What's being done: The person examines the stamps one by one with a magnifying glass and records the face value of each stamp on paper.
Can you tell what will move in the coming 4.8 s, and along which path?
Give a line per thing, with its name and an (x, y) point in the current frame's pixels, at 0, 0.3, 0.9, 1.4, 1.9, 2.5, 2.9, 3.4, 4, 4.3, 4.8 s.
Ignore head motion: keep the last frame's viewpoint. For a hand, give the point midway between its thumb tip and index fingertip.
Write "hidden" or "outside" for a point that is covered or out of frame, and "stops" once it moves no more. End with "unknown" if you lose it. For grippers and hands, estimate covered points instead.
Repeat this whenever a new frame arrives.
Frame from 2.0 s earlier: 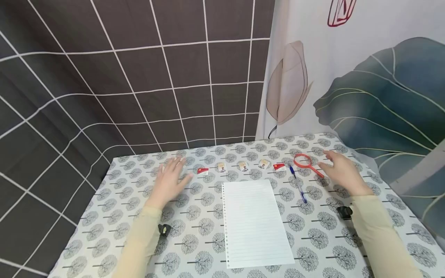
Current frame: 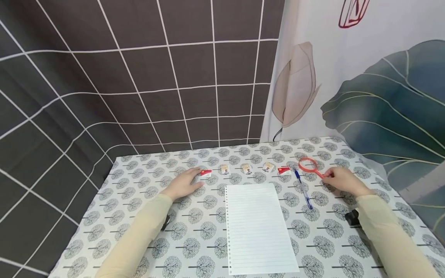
red magnifying glass: (314, 170) (314, 168) (299, 157) (267, 151) (239, 153) (219, 160) (215, 166) (212, 173) (211, 178) stops
right hand: (327, 181) (328, 181) (311, 168) (280, 162) (252, 164) (232, 170) (229, 175) (227, 180) (226, 184) stops

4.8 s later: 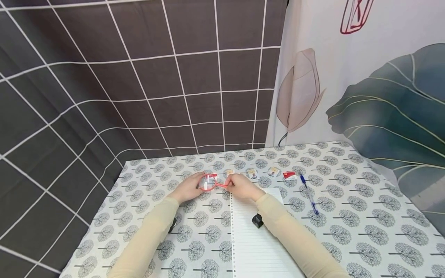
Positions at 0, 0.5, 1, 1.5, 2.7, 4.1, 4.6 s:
red magnifying glass: (214, 184) (214, 183) (217, 180) (233, 168) (283, 155) (328, 164) (331, 173)
right hand: (229, 189) (229, 188) (232, 184) (247, 174) (297, 163) (343, 174) (347, 183)

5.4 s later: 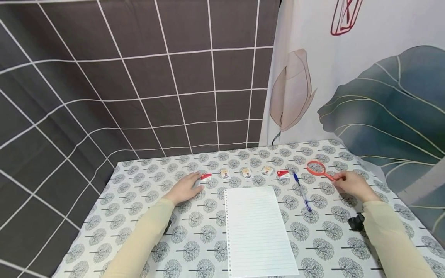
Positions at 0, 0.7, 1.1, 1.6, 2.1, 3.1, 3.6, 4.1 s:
blue ballpoint pen: (302, 192) (302, 192) (302, 192) (299, 193) (298, 193) (295, 195) (292, 186) (298, 184)
sheet of lined paper: (259, 229) (259, 229) (259, 229) (259, 229) (263, 230) (264, 231) (264, 231) (266, 215)
left hand: (205, 181) (205, 180) (210, 183) (228, 204) (241, 222) (236, 197) (236, 196) (241, 183)
right hand: (338, 183) (329, 174) (309, 181) (300, 183) (298, 185) (297, 184) (303, 186) (312, 187)

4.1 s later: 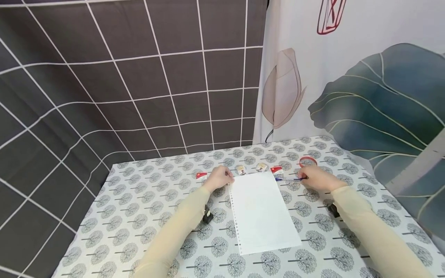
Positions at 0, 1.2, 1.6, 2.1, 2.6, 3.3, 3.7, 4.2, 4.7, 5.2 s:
blue ballpoint pen: (291, 179) (286, 155) (276, 161) (274, 165) (273, 171) (267, 165) (259, 163) (253, 167) (249, 169) (247, 171)
left hand: (236, 180) (243, 194) (245, 198) unknown
right hand: (304, 182) (289, 169) (278, 174) (276, 177) (275, 184) (268, 178) (256, 175) (247, 177) (244, 179) (243, 181)

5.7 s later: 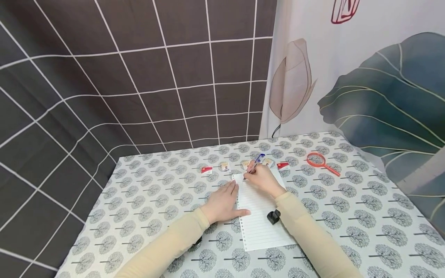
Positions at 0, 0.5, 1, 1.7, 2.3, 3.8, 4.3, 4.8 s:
blue ballpoint pen: (254, 167) (254, 166) (255, 166) (255, 165) (256, 168) (259, 171) (267, 167) (285, 167)
right hand: (249, 175) (250, 175) (250, 174) (251, 175) (252, 176) (251, 176) (257, 168) (275, 166)

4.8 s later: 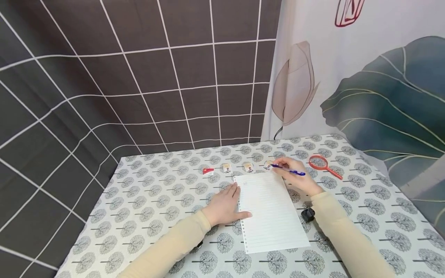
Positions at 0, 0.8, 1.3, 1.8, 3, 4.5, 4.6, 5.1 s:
blue ballpoint pen: (287, 169) (305, 178) (307, 188) (301, 200) (298, 203) stops
right hand: (277, 168) (293, 175) (296, 182) (297, 187) (296, 187) (337, 175) stops

